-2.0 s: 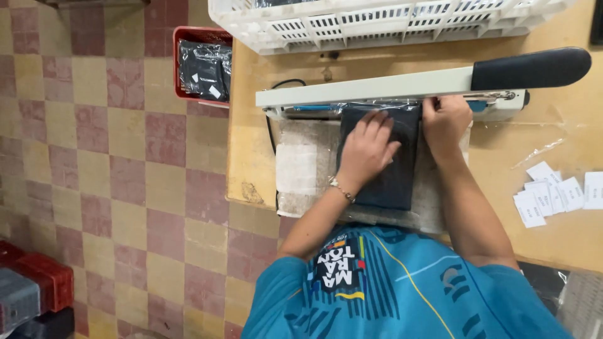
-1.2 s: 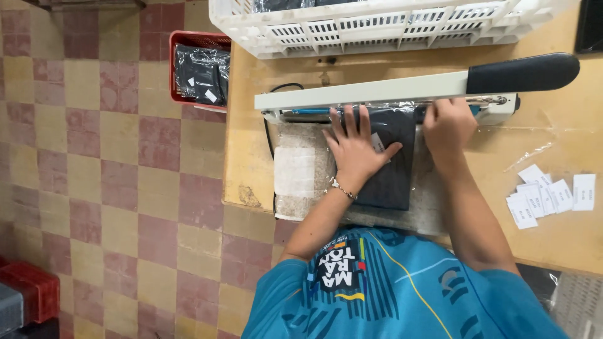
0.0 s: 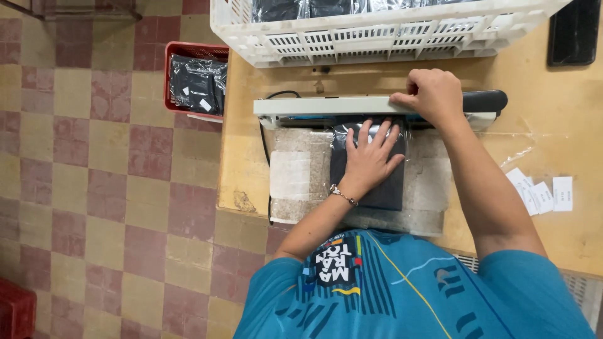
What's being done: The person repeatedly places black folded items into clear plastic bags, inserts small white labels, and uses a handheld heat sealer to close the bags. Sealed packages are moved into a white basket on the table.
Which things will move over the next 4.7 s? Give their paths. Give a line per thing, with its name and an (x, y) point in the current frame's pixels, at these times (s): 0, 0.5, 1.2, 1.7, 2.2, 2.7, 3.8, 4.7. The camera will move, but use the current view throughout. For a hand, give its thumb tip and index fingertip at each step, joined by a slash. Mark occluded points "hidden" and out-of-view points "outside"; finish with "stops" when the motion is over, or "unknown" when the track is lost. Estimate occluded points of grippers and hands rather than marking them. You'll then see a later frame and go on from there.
left hand: (402, 155)/(396, 127) (333, 180)/(318, 169) (349, 169)/(334, 161) (351, 164)/(344, 155) (356, 154)/(345, 149) (353, 157)/(345, 151) (347, 156)/(339, 154) (347, 156)/(338, 151)

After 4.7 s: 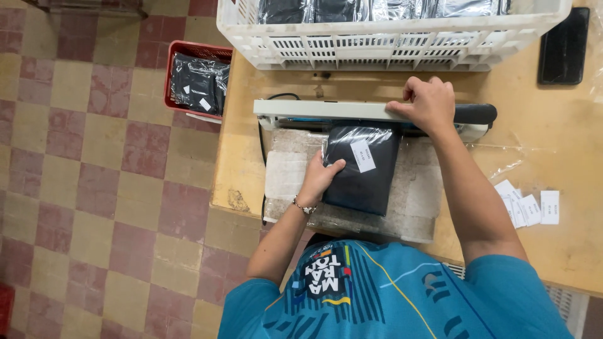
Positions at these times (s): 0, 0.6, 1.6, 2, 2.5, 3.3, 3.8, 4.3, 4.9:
black folded item in clear plastic bag with white label: (360, 169) (359, 170) (361, 170) (361, 170) (344, 173) (364, 192) (369, 213) (371, 205) (365, 177)
white heat sealer with black-handled lever: (374, 112) (375, 112) (376, 112) (376, 112) (377, 112) (394, 106) stops
left hand: (346, 159)/(336, 154) (344, 160)/(336, 155) (342, 161)/(334, 156) (341, 161)/(334, 156) (324, 164)/(318, 158) (348, 186)/(343, 168) (347, 170)/(348, 163) (344, 148)/(341, 151) (327, 121)/(320, 132)
right hand: (389, 106)/(410, 99) (389, 107)/(411, 100) (389, 107)/(410, 102) (390, 107)/(410, 102) (391, 106)/(411, 103) (366, 152)/(380, 147) (343, 164)/(343, 166) (417, 136)/(418, 132) (426, 114)/(442, 130)

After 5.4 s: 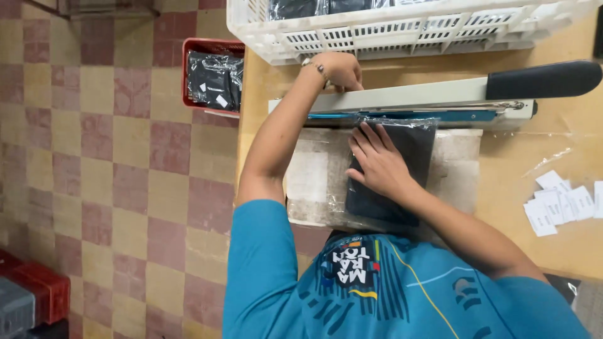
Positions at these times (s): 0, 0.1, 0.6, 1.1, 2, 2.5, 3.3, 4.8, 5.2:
white heat sealer with black-handled lever: (429, 93) (429, 93) (429, 93) (423, 104) (443, 97) (420, 105) (410, 110) stops
left hand: (366, 95)/(357, 93) (358, 99)/(352, 98) (357, 101)/(358, 101) (358, 102)/(359, 99) (355, 104)/(359, 103) (346, 96)/(352, 103) (353, 103)/(356, 103) (358, 98)/(360, 102) (357, 97)/(356, 98)
right hand: (348, 173)/(351, 139) (348, 170)/(350, 134) (373, 123)/(381, 107) (383, 99)/(418, 88) (349, 199)/(345, 170) (388, 103)/(419, 94) (391, 106)/(418, 98) (389, 110)/(413, 92) (390, 110)/(415, 93)

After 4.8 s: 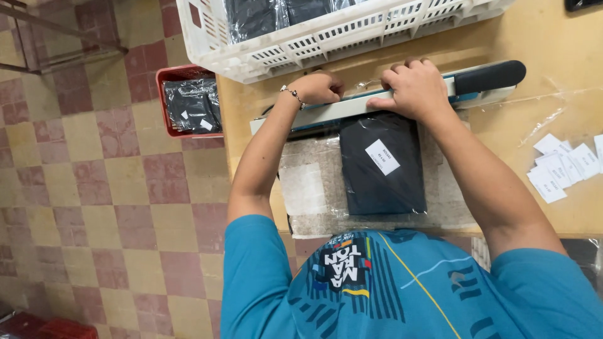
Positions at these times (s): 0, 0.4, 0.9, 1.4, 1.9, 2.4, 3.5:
black folded item in clear plastic bag with white label: (383, 164) (383, 164) (384, 164) (384, 164) (385, 165) (393, 178) (532, 283)
white heat sealer with black-handled lever: (387, 101) (389, 101) (388, 100) (392, 99) (389, 101) (384, 102) (507, 135)
left hand: (334, 98)/(337, 101) (333, 97)/(332, 98) (330, 96)/(329, 94) (334, 138)/(314, 148) (346, 151)/(336, 152) (364, 172)/(359, 164) (508, 218)/(512, 221)
right hand: (367, 104)/(387, 81) (368, 104)/(390, 81) (367, 105)/(389, 82) (371, 105)/(394, 85) (367, 105)/(392, 86) (364, 104)/(387, 87) (549, 307)/(553, 306)

